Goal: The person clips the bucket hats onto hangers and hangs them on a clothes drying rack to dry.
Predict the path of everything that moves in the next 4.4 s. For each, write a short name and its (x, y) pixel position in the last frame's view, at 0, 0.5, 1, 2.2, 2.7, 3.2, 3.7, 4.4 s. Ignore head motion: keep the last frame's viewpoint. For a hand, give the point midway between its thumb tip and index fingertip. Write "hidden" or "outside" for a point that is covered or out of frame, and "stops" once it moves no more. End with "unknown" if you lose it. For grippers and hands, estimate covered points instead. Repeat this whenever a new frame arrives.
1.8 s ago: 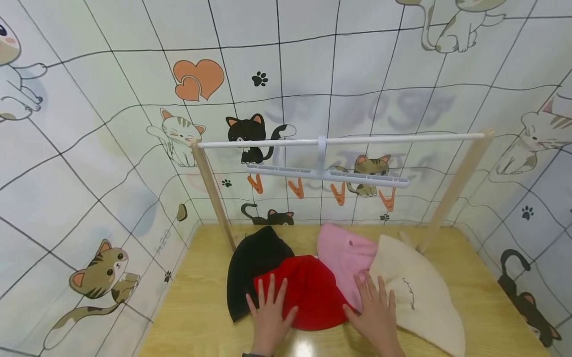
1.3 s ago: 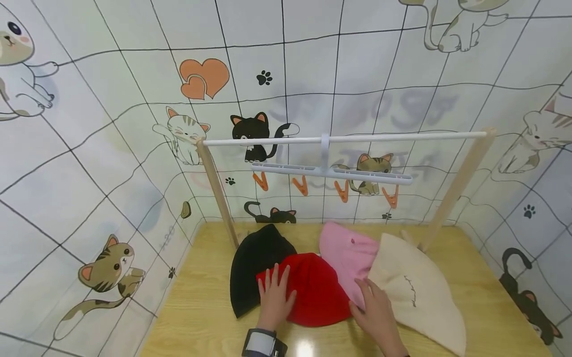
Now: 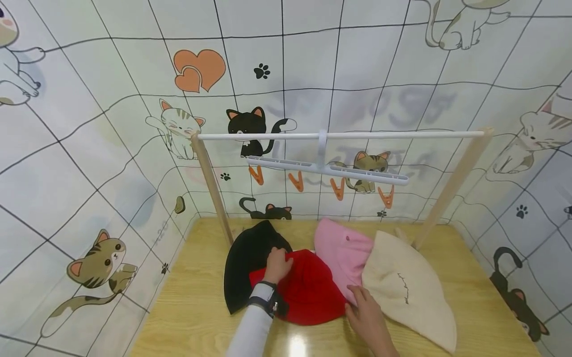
red bucket hat: (304, 285) (302, 278) (299, 271) (274, 248) (265, 243) (265, 239) (263, 236) (260, 235)
left hand: (292, 257) (291, 250) (290, 244) (268, 227) (259, 221) (257, 217) (256, 214) (253, 213)
right hand: (351, 296) (350, 297) (351, 297) (338, 291) (331, 283) (328, 273) (321, 261) (310, 248)

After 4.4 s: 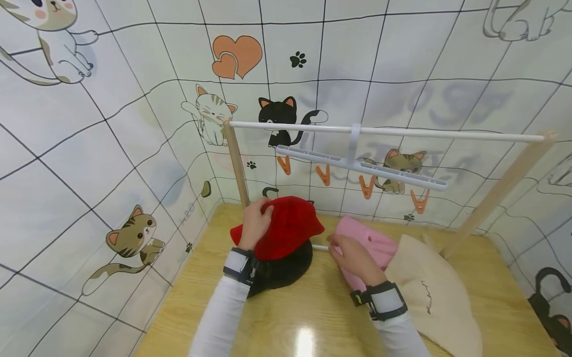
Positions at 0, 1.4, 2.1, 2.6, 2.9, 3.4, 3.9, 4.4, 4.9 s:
red bucket hat: (282, 226) (276, 219) (277, 219) (278, 214) stops
left hand: (277, 204) (273, 197) (274, 197) (274, 191) (272, 189) (275, 188) stops
right hand: (332, 244) (303, 196) (291, 169) (287, 157) (280, 160) (277, 165) (276, 167) stops

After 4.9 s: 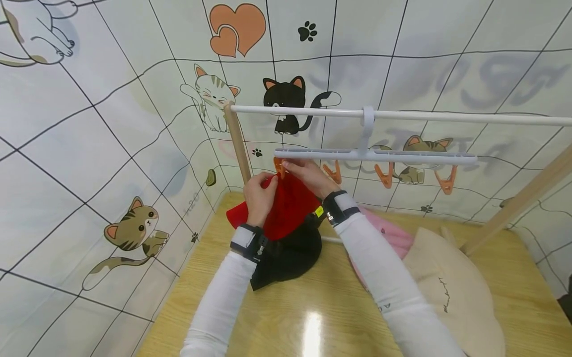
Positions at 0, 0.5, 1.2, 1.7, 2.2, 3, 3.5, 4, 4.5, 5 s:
red bucket hat: (282, 206) (283, 207) (302, 208) stops
black bucket hat: (288, 255) (288, 255) (288, 255) (288, 255) (288, 255) (288, 255) (284, 252) (283, 252) (279, 248) (292, 240)
left hand: (279, 175) (278, 176) (292, 184) (306, 205) (317, 227) (318, 258) (312, 261) (309, 257) (303, 249) (295, 239)
right hand: (285, 160) (302, 182) (322, 195) (327, 206) (336, 213) (339, 223) (339, 228) (339, 230) (338, 232) (336, 235)

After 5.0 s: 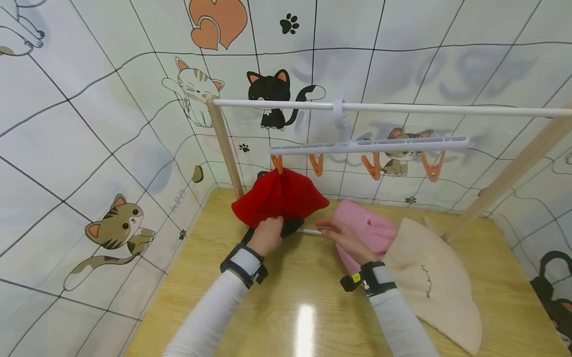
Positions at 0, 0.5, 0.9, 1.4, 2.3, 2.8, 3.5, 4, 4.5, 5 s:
black bucket hat: (274, 232) (281, 228) (284, 225) (289, 233) (290, 233) (297, 229) (298, 222) (299, 216) (303, 213) (305, 211)
left hand: (283, 233) (279, 220) (279, 216) (283, 217) (294, 213) (300, 205) (307, 199) (309, 193) (314, 190) (315, 189)
right hand: (323, 228) (323, 228) (323, 227) (322, 227) (331, 208) (338, 189) (334, 161) (329, 154) (324, 157) (323, 158)

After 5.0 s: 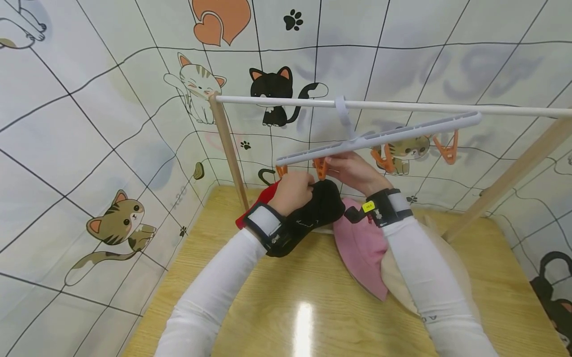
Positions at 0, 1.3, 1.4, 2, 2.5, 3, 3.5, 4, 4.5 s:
black bucket hat: (311, 209) (309, 205) (308, 205) (310, 206) (303, 203) (302, 204) (308, 204) (318, 196) (318, 196)
left hand: (317, 187) (314, 181) (313, 182) (310, 182) (303, 180) (305, 181) (308, 187) (314, 186) (319, 192)
right hand: (325, 157) (322, 156) (322, 156) (327, 155) (335, 167) (342, 176) (352, 188) (365, 197) (373, 212)

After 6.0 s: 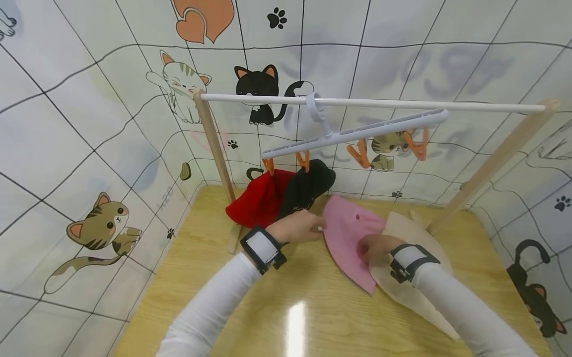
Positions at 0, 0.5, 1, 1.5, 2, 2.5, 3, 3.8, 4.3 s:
cream bucket hat: (414, 272) (420, 270) (426, 273) (428, 273) (403, 273) (385, 254) (367, 251) (364, 249) (361, 248)
left hand: (328, 233) (330, 236) (329, 240) (332, 242) (337, 238) (347, 238) (343, 226) stops
right hand: (366, 258) (379, 256) (393, 257) (399, 243) (394, 237) (379, 229) (363, 225) (360, 225) (364, 214)

